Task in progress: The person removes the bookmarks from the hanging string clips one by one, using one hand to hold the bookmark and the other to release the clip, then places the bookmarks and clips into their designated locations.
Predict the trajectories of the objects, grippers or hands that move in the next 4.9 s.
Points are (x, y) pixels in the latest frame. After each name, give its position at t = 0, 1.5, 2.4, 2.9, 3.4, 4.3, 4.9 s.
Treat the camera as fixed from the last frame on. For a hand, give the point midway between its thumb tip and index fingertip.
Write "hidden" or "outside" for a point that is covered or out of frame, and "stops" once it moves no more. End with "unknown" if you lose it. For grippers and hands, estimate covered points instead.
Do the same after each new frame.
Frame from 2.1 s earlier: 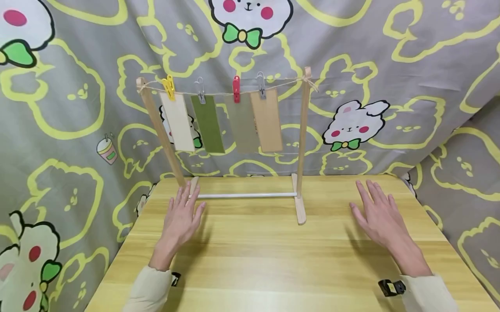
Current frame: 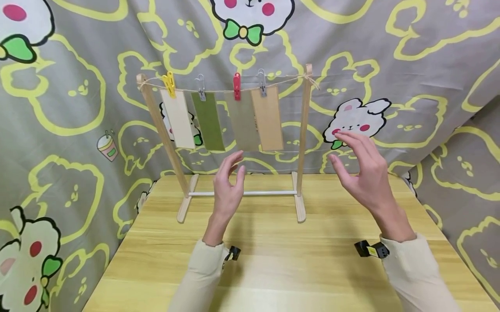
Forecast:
left hand: (244, 160) (263, 146) (264, 148) (262, 153) (259, 154) stops
right hand: (336, 145) (300, 119) (284, 95) (279, 86) (271, 75) (262, 69) (259, 71)

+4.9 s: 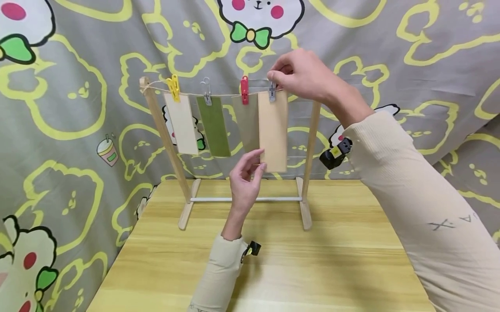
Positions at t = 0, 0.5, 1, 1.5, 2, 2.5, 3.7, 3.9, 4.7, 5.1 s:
tan paper bookmark: (273, 131) (273, 131) (273, 134) (269, 142) (271, 152) (271, 158) (270, 171) (273, 172) (283, 182) (288, 189)
gray plastic clip: (272, 90) (273, 87) (276, 71) (287, 62) (308, 82) (331, 113) (348, 172) (350, 174) (360, 178) (357, 179)
left hand: (265, 158) (265, 159) (265, 161) (262, 168) (264, 178) (265, 184) (265, 196) (267, 197) (277, 205) (281, 209)
right hand: (269, 74) (271, 70) (278, 50) (291, 43) (315, 67) (340, 102) (358, 167) (360, 170) (370, 174) (365, 174)

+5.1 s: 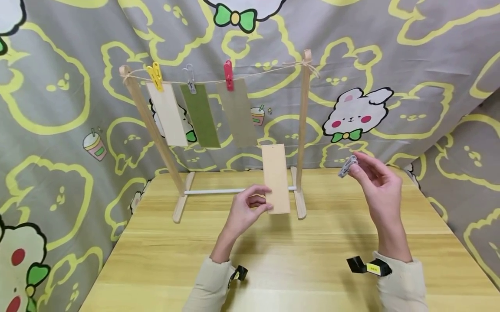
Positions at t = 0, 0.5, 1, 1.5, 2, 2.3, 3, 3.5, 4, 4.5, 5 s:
tan paper bookmark: (276, 179) (275, 181) (276, 186) (278, 194) (280, 205) (280, 209) (282, 214) (284, 217) (285, 219) (287, 220) (287, 222)
gray plastic clip: (348, 166) (347, 167) (346, 170) (343, 175) (335, 184) (331, 192) (328, 205) (328, 208) stops
left hand: (272, 200) (269, 199) (271, 200) (273, 208) (275, 217) (275, 222) (277, 225) (281, 227) (283, 227) (283, 232) (283, 233)
right hand: (356, 161) (356, 162) (352, 166) (348, 169) (339, 178) (334, 186) (329, 200) (330, 199) (336, 193) (342, 191) (344, 190)

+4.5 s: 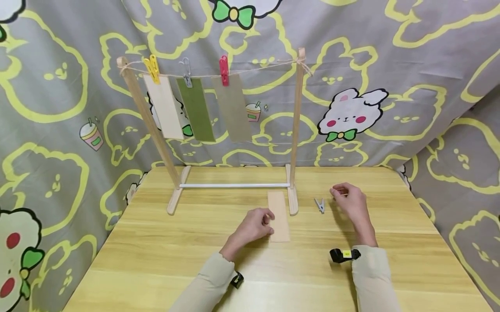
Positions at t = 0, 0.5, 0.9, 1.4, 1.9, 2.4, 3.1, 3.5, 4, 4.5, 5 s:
left hand: (275, 227) (274, 228) (275, 224) (272, 203) (262, 184) (256, 182) (247, 175) (241, 171) (236, 168) (231, 160) (227, 149)
right hand: (334, 189) (336, 188) (335, 186) (336, 181) (335, 177) (336, 174) (332, 171) (326, 171) (320, 166) (309, 156) (298, 146)

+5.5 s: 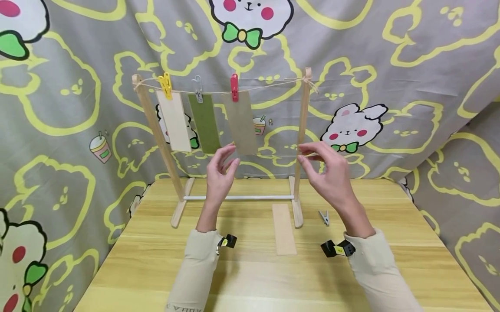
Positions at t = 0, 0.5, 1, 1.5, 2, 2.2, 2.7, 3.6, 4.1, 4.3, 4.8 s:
gray-green paper bookmark: (241, 124) (240, 125) (240, 127) (240, 128) (241, 129) (240, 129) (239, 128) (235, 130) (234, 131) (235, 134) (233, 140)
red plastic clip: (234, 88) (234, 88) (234, 88) (234, 88) (234, 88) (234, 88) (234, 88) (235, 92) (233, 92) (233, 83) (235, 64)
left hand: (236, 154) (238, 150) (239, 152) (239, 153) (240, 153) (238, 152) (235, 152) (229, 154) (229, 155) (229, 157) (229, 162)
right hand: (299, 153) (291, 149) (282, 134) (271, 113) (260, 102) (257, 96) (245, 76) (232, 77) (230, 75) (229, 65) (232, 51)

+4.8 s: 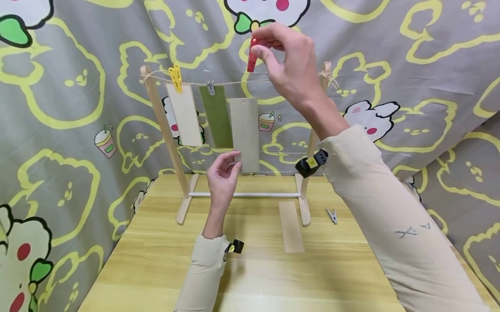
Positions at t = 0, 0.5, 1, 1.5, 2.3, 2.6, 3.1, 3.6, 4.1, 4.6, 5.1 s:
gray-green paper bookmark: (245, 136) (253, 146) (257, 151) (256, 156) (259, 167) (260, 175) (262, 181) (262, 182) (263, 184) (268, 191) (269, 197)
red plastic clip: (252, 56) (282, 89) (302, 127) (322, 153) (346, 178) (353, 180) (352, 180) (351, 187) (352, 194) (350, 201) (348, 212)
left hand: (240, 159) (245, 169) (250, 175) (254, 178) (255, 190) (256, 195) (257, 200) (257, 202) (259, 202) (263, 209) (265, 215)
right hand: (252, 42) (284, 74) (305, 114) (327, 143) (353, 170) (358, 173) (357, 175) (352, 179) (353, 186) (351, 193) (348, 204)

